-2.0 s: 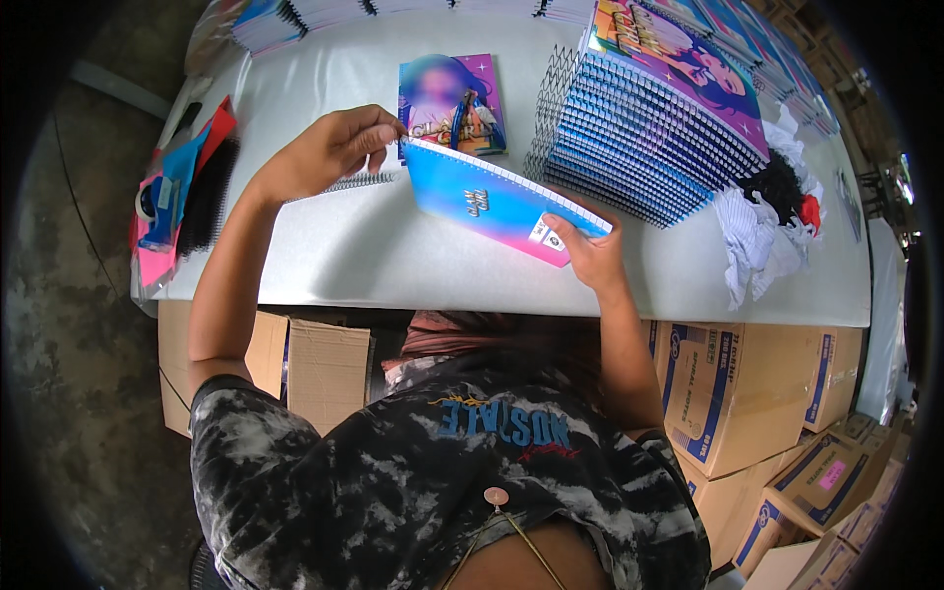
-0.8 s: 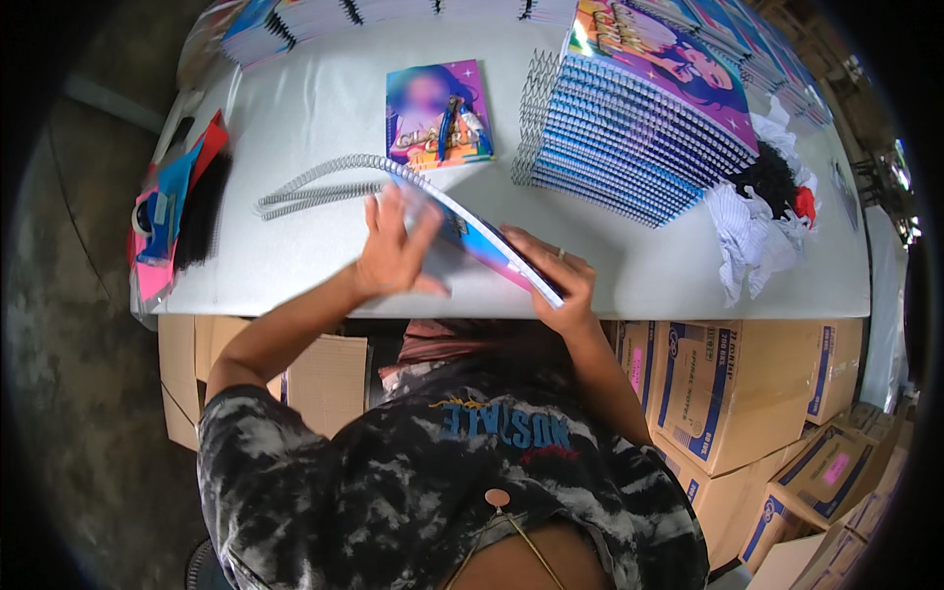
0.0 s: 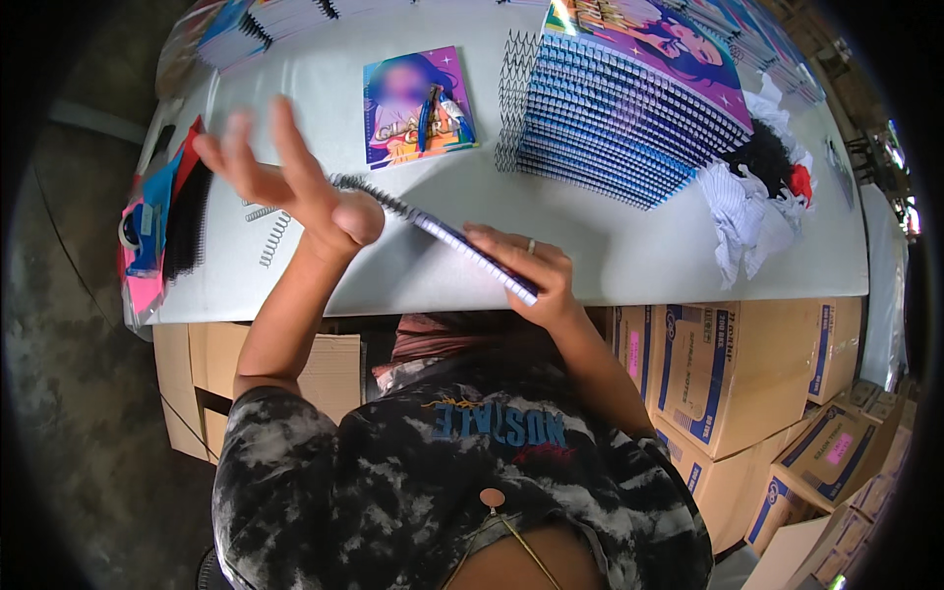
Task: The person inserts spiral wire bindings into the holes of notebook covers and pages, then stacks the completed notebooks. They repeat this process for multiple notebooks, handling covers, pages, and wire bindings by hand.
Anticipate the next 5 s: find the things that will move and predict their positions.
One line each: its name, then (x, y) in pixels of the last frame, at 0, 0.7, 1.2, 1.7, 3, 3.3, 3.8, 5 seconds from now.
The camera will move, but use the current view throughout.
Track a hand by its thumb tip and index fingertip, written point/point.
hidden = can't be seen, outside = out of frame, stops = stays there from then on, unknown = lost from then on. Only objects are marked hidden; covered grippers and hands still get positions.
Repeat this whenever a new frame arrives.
purple and blue illustrated notebook: (460, 248) (457, 254) (454, 215) (414, 174) (615, 17) (662, 40) (648, 35) (648, 35)
purple and blue illustrated notebook: (417, 106) (417, 106) (417, 106) (417, 106) (417, 106) (417, 106) (417, 106) (455, 221)
black spiral wire coil: (361, 187) (427, 234) (427, 183) (420, 270) (641, 103) (640, 71) (628, 62) (628, 62)
left hand: (426, 242)/(322, 138) (485, 302)/(458, 187) (495, 339)/(499, 250) (442, 299)/(391, 209) (464, 36)/outside (554, 11)/outside (382, 99)/(384, 72) (398, 238)/(394, 196)
right hand: (488, 261)/(474, 235) (474, 259)/(465, 225) (476, 254)/(476, 210) (412, 331)/(400, 211) (774, 112)/(792, 96) (730, 110)/(750, 109) (722, 203)/(760, 191) (498, 233)/(500, 215)

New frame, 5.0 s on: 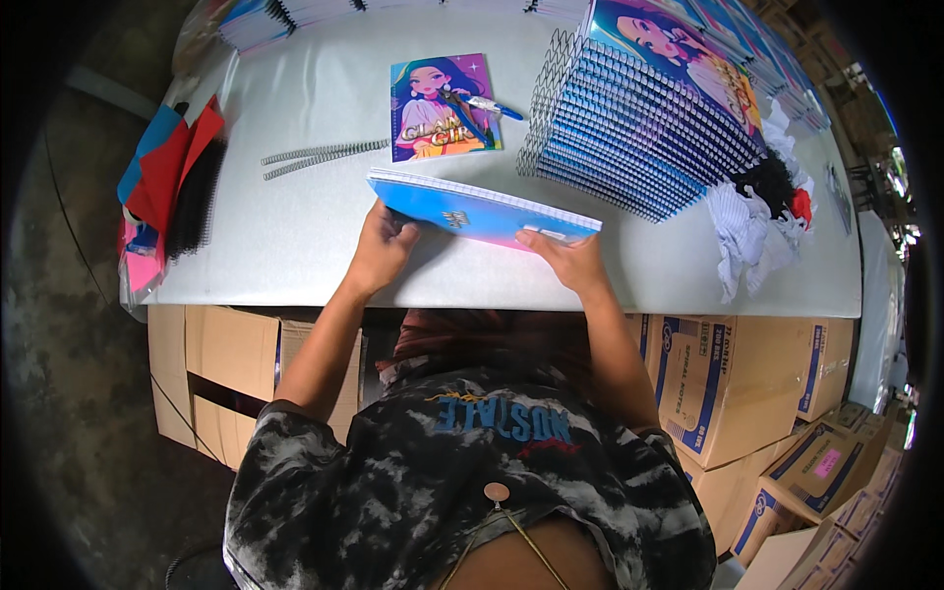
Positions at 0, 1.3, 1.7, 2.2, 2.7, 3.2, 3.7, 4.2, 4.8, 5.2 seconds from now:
purple and blue illustrated notebook: (479, 214) (483, 201) (486, 202) (489, 206) (486, 216) (472, 238) (484, 247) (474, 256) (475, 252) (473, 260)
black spiral wire coil: (325, 159) (320, 190) (316, 199) (354, 154) (378, 153) (370, 180) (376, 167) (408, 212) (446, 201) (425, 212)
left hand: (416, 228)/(415, 186) (357, 144)/(358, 187) (349, 139)/(344, 186) (383, 163)/(382, 136) (433, 204)/(389, 124) (408, 253)/(335, 161) (469, 293)/(420, 187) (386, 119)/(402, 89) (433, 159)/(338, 61) (455, 245)/(389, 135)
right hand: (520, 230)/(523, 212) (539, 211)/(538, 189) (539, 211)/(538, 188) (534, 220)/(532, 197) (528, 233)/(518, 206) (520, 256)/(505, 235) (509, 255)/(502, 230) (508, 262)/(490, 240) (501, 259)/(493, 235) (494, 270)/(482, 242)

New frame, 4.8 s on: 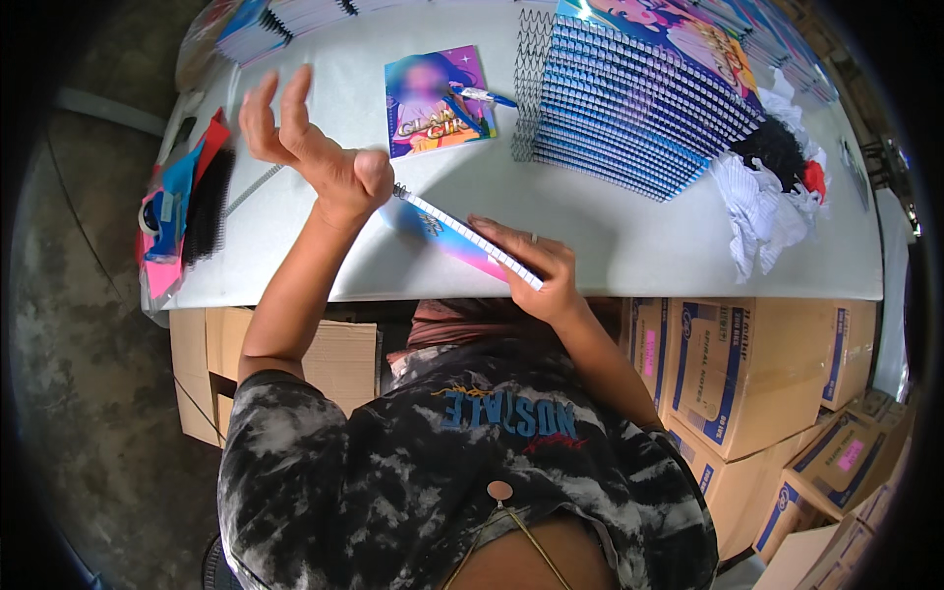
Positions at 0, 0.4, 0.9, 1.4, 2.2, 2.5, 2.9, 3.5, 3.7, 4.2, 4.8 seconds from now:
purple and blue illustrated notebook: (460, 240) (460, 249) (457, 230) (448, 218) (376, 261) (380, 234) (436, 169) (667, 24) (657, 18) stops
purple and blue illustrated notebook: (438, 100) (438, 100) (438, 100) (438, 100) (438, 100) (438, 100) (438, 100) (438, 100) (438, 100) (438, 100) (461, 213)
black spiral wire coil: (395, 189) (406, 206) (401, 179) (389, 163) (392, 174) (393, 179) (499, 133) (653, 55) (649, 52) (645, 49) hidden
left hand: (403, 153)/(306, 74) (448, 236)/(373, 136) (486, 309)/(472, 216) (506, 292)/(465, 157) (290, 207)/(303, 181) (345, 193)/(348, 176) (357, 174)/(370, 130) outside outside/(537, 8) (437, 32)/(425, 18) (439, 164)/(414, 140)
right hand: (494, 246)/(481, 223) (488, 258)/(471, 230) (497, 238)/(486, 206) (478, 247)/(470, 207) (349, 201)/(343, 151) (386, 197)/(392, 174) (463, 156)/(499, 112) (767, 85)/(752, 71) (746, 72)/(746, 67) (729, 159)/(755, 143) (430, 311)/(426, 251)

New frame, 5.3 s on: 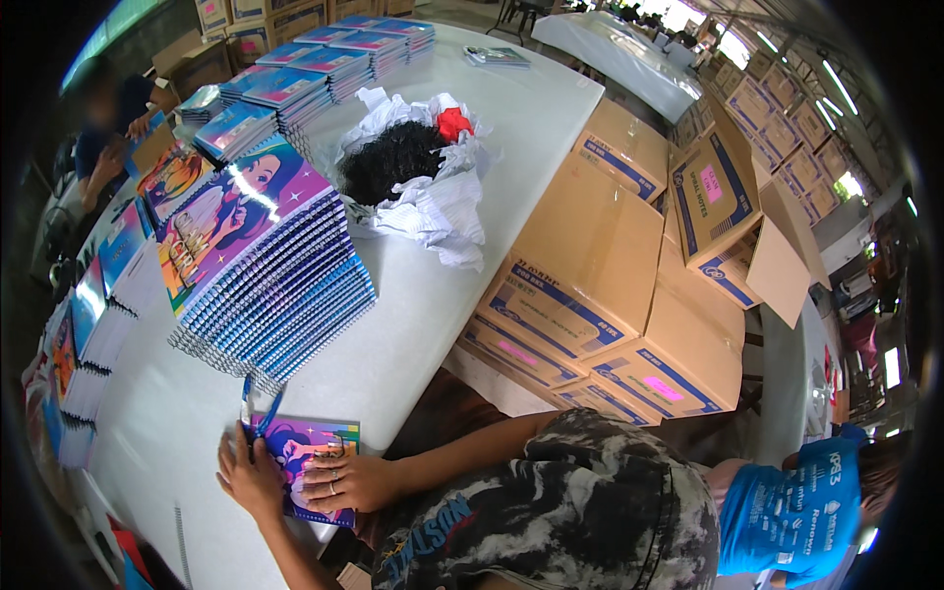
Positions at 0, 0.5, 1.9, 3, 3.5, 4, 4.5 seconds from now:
purple and blue illustrated notebook: (305, 466) (283, 460) (277, 452) (281, 445) (292, 456) (310, 477) (305, 474)
black spiral wire coil: (183, 543) (183, 543) (224, 551) (202, 496) (196, 487) (235, 507) (220, 514)
left hand: (257, 446)/(235, 428) (268, 491)/(254, 478) (189, 488)/(220, 504) (202, 491)/(196, 482) (297, 500)/(217, 486) (281, 512)/(187, 495) (270, 519)/(175, 541)
right hand: (340, 507)/(314, 507) (315, 440)/(305, 427) (306, 426)/(284, 420) (308, 424)/(287, 416) (322, 437)/(295, 436) (325, 469)/(298, 468) (319, 459)/(290, 465)

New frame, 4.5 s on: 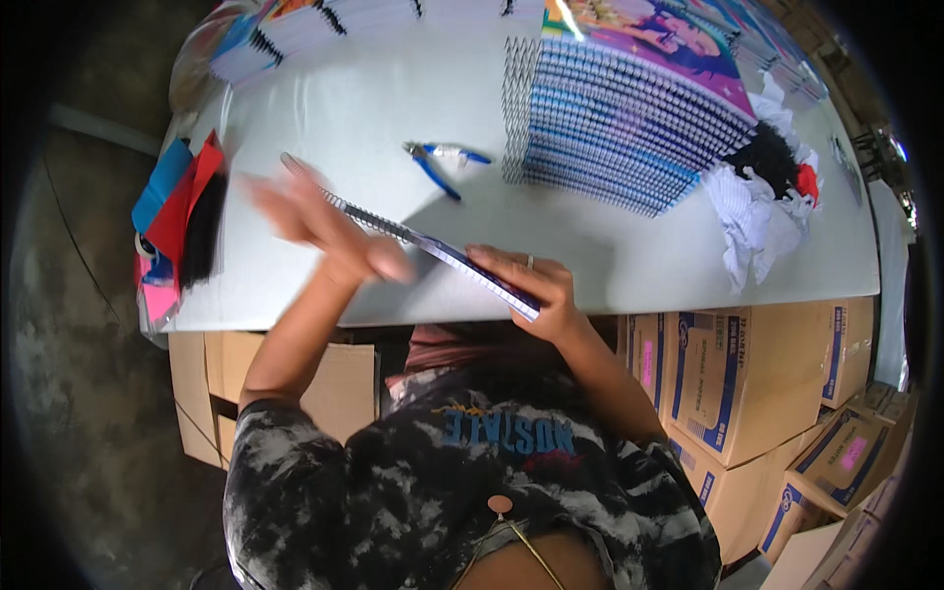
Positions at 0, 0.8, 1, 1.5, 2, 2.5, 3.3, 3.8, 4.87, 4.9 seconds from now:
purple and blue illustrated notebook: (465, 268) (457, 240) (451, 261) (435, 201) (386, 278) (409, 153) (645, 25) stops
black spiral wire coil: (369, 218) (386, 181) (398, 217) (433, 205) (395, 218) (489, 147) (631, 68) hidden hidden hidden
brown cardboard box with flaps: (251, 383) (251, 383) (251, 383) (251, 383) (251, 383) (251, 383) (251, 383) (271, 411) (279, 423) (279, 423)
left hand: (402, 270)/(282, 194) (486, 339)/(462, 230) (492, 316)/(453, 203) (499, 349)/(459, 261) (310, 246)/(315, 222) (286, 166)/(209, 113) (485, 15)/(487, 15) (249, 417)/(250, 423) (320, 390)/(312, 390) (326, 389)/(318, 388)
right hand: (500, 273)/(477, 251) (482, 273)/(472, 236) (469, 278)/(462, 238) (455, 263)/(457, 199) (351, 237)/(359, 221) (444, 119)/(497, 45) (741, 119)/(754, 105) (512, 256)/(530, 216) (285, 336)/(266, 351) (285, 337)/(267, 351)

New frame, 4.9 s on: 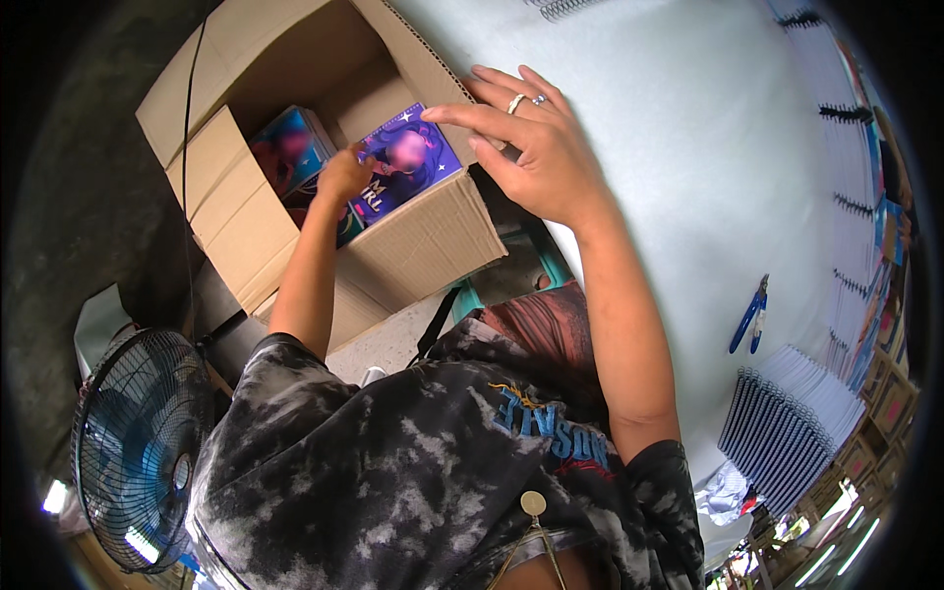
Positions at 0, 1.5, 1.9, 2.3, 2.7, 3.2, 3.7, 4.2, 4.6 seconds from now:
blue-handled cutting pliers: (752, 314) (752, 314) (752, 314) (752, 314) (752, 314) (752, 314) (752, 314) (759, 261) (776, 285)
stack of unbound pink and blue notebooks: (291, 150) (270, 156) (274, 156) (259, 151) (316, 106) (816, 340) (788, 132) (740, 102) (778, 160)
left hand: (372, 158)/(361, 144) (261, 182)/(290, 159) (252, 184)/(284, 157) (248, 173)/(271, 134) (177, 146)/(179, 63) unknown
right hand: (475, 131)/(434, 117) (453, 149)/(408, 141) (455, 150)/(407, 138) (452, 148)/(406, 136) (444, 118)/(434, 32) (777, 227)/(829, 182) (828, 184)/(847, 209) (708, 228)/(723, 207) (719, 232)/(753, 223)

